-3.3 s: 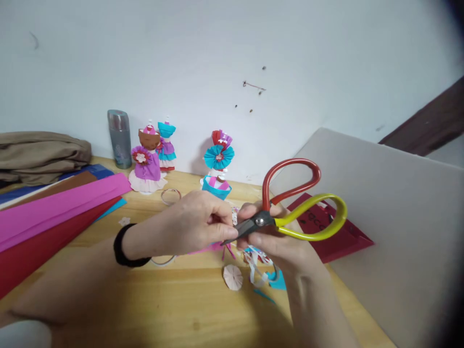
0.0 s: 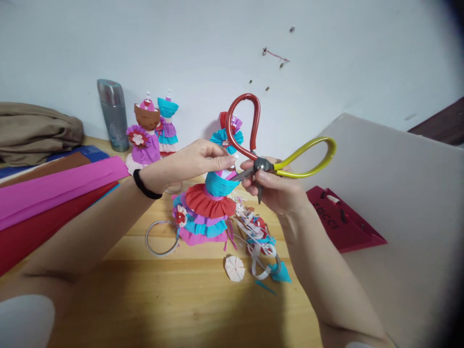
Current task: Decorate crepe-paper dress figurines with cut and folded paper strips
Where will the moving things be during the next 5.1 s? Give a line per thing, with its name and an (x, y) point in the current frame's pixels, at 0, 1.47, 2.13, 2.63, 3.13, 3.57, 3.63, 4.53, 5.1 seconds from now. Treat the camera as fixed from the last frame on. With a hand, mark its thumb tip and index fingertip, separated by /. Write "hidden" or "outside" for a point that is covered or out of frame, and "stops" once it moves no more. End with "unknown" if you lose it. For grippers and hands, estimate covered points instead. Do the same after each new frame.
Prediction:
scissors with red and yellow handles: (262, 167) (262, 167) (284, 165) (291, 247) (221, 304) (203, 309) (200, 309) stops
tiered dress figurine with turquoise bodice and red ruffle: hidden (209, 202) (209, 202) (208, 195) (209, 194) (209, 198) (209, 197) (211, 192) (210, 187)
right hand: (257, 172)/(245, 166) (248, 177)/(243, 168) (272, 172)/(262, 162) (284, 261)/(268, 250) (215, 316)/(203, 309) (209, 304)/(202, 302) (207, 306)/(202, 305) (234, 223)/(227, 217) (226, 145)/(225, 150)

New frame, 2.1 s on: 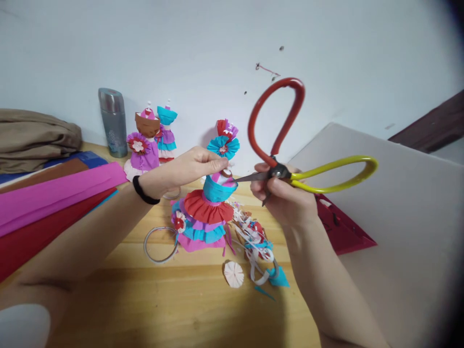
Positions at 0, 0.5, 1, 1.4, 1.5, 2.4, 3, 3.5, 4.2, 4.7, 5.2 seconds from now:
scissors with red and yellow handles: (278, 173) (287, 251) (221, 311) (202, 317) (199, 317) stops
tiered dress figurine with turquoise bodice and red ruffle: (209, 208) (207, 201) (207, 200) (207, 203) (207, 203) (210, 198) (208, 193) (210, 177) stops
white pleated paper flower with red center: (233, 275) (233, 275) (233, 275) (233, 275) (233, 275) (233, 275) (233, 275) (233, 275) (233, 275) (232, 272) (223, 231)
left hand: (233, 162)/(231, 179) (226, 164)/(223, 174) (231, 163)/(222, 166) (236, 178)/(221, 155) (232, 176)/(221, 154) (232, 167)/(233, 156) (178, 132)/(191, 151) (120, 100)/(156, 144) (151, 114)/(177, 171) unknown
right hand: (268, 180)/(259, 170) (281, 264)/(266, 255) (216, 324)/(203, 318) (209, 312)/(201, 311) (207, 315)/(202, 314) (233, 228)/(226, 222) (224, 153)/(223, 157) (224, 142)/(224, 144) (234, 142)/(230, 132) (232, 287)/(227, 273) (227, 236)/(226, 233)

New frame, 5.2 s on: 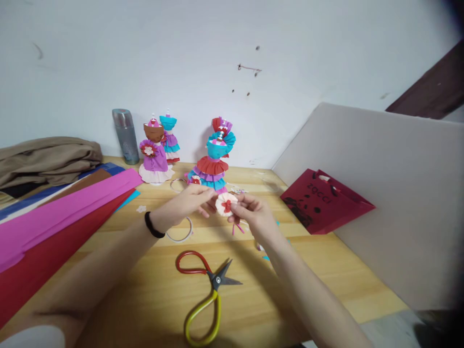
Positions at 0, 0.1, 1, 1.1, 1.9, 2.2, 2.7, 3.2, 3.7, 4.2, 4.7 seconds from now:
white pleated paper flower with red center: (226, 205) (220, 198) (205, 190) (205, 191) (206, 189) (208, 190) (219, 165) (221, 154) (223, 155) (222, 165) (219, 171)
left hand: (221, 191)/(222, 206) (219, 186)/(219, 201) (217, 196)/(210, 200) (217, 196)/(210, 199) (213, 194)/(209, 195) (212, 194)/(207, 196) (202, 142)/(205, 150) (206, 134)/(219, 147) (212, 138)/(220, 150) (213, 144)/(207, 156) (223, 171)/(220, 178)
right hand: (228, 205)/(229, 207) (220, 196)/(221, 197) (207, 189)/(207, 195) (208, 188)/(207, 194) (210, 186)/(209, 191) (209, 187)/(211, 190) (220, 163)/(222, 167) (222, 152)/(224, 155) (225, 154)/(228, 157) (222, 163)/(228, 167) (221, 168)/(221, 169)

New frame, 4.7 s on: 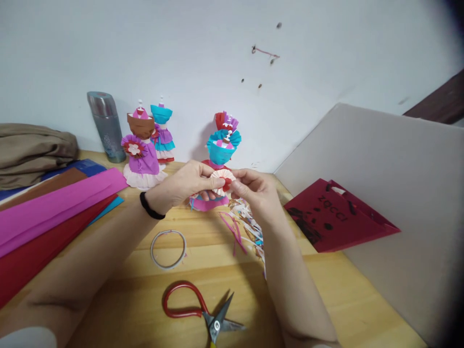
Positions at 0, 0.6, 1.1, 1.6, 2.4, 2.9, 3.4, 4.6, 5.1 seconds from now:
white pleated paper flower with red center: (223, 183) (225, 184) (224, 182) (222, 182) (223, 181) (231, 174) (220, 169) (223, 169) (225, 168)
left hand: (229, 184)/(223, 193) (226, 195)/(226, 196) (228, 191)/(224, 193) (227, 191)/(214, 194) (227, 190)/(220, 192) (209, 160)/(206, 164) unknown
right hand: (228, 181)/(226, 180) (223, 188)/(226, 186) (223, 181)/(227, 186) (222, 180)/(222, 190) (225, 179)/(225, 184) (232, 173)/(233, 177) (221, 168)/(223, 170) (225, 168)/(226, 170) (226, 166)/(227, 169)

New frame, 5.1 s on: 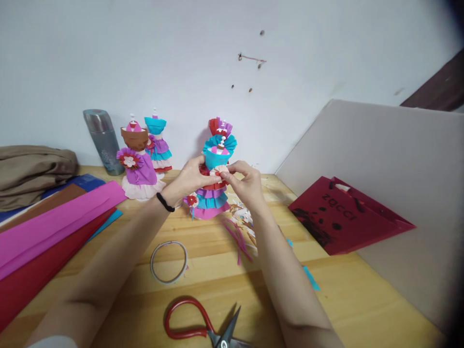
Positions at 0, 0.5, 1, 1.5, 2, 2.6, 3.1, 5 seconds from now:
left hand: (224, 178)/(218, 168) (225, 177)/(218, 159) (224, 178)/(217, 161) (226, 179)/(218, 163) (225, 178)/(220, 161) (225, 178)/(218, 164) (223, 180)/(221, 161) (103, 243)/(113, 240)
right hand: (221, 172)/(223, 175) (219, 178)/(221, 175) (218, 177)/(224, 170) (218, 178)/(222, 176) (228, 173)/(225, 163) (218, 174)/(223, 178) (225, 170)/(219, 167) (194, 278)/(185, 279)

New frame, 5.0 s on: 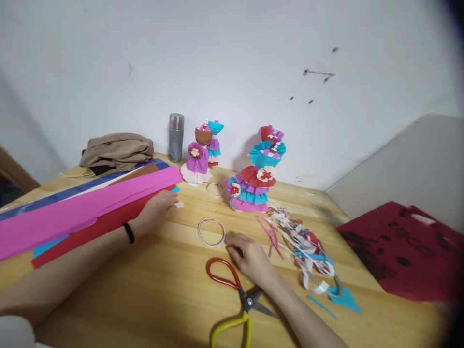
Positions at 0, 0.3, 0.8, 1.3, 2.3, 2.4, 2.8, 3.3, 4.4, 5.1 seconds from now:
red crepe paper sheet: (105, 223) (105, 223) (105, 223) (105, 223) (127, 218) (126, 219) (134, 217) (136, 221) (134, 215) (164, 245)
pink crepe paper sheet: (91, 206) (91, 206) (91, 206) (91, 206) (81, 212) (79, 213) (70, 213) (76, 214) (61, 218) (76, 220)
left hand: (172, 202)/(176, 203) (158, 196)/(155, 200) (145, 190)/(141, 191) (148, 192)/(140, 198) (143, 189)/(139, 198) (142, 189)/(138, 198) (138, 185)/(129, 193) (137, 199)/(135, 197) (122, 181)/(122, 183) (181, 233)/(166, 231)
right hand: (232, 248)/(224, 246) (233, 250)/(224, 246) (232, 250)/(224, 245) (233, 250)/(223, 245) (162, 238)/(161, 240) (160, 235)/(159, 237) (154, 206)/(150, 202) (169, 197)/(164, 200) (155, 194)/(149, 195) (218, 256)/(206, 244)

